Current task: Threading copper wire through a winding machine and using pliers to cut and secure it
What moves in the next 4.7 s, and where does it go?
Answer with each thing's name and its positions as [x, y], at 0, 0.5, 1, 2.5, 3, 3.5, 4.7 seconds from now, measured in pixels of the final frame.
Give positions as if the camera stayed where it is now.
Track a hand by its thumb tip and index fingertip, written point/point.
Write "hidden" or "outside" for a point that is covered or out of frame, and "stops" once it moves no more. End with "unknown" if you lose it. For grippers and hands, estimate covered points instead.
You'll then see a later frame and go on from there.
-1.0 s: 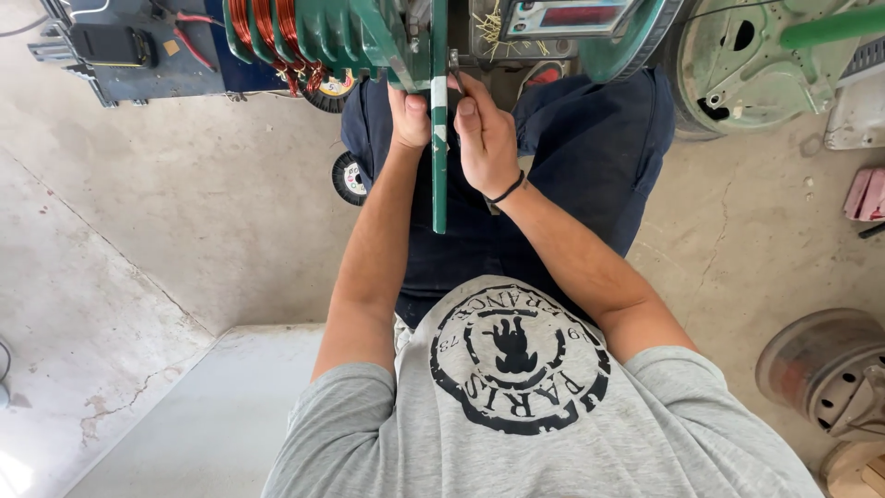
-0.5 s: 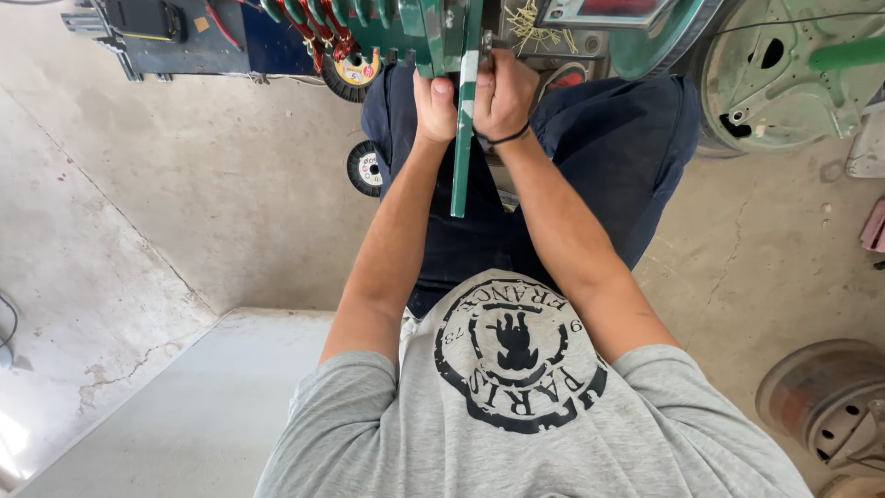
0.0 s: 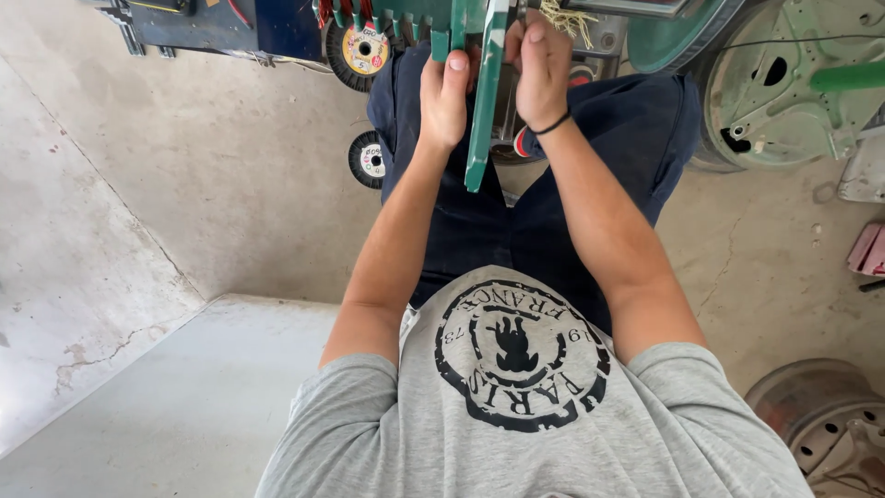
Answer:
small metal wrench: [523, 19] [505, 68] hidden hidden hidden [468, 121] [542, 133]
green winding form with copper coils: [408, 14] [413, 26] [423, 28] [426, 9] outside outside outside
left hand: [460, 57]/[463, 84] [459, 76]/[474, 56] [463, 56]/[461, 90] unknown
right hand: [536, 30]/[507, 59] [513, 71]/[497, 130] [540, 34]/[519, 28] [427, 96]/[443, 60] [424, 93]/[435, 85] [422, 75]/[426, 60] [544, 151]/[529, 139]

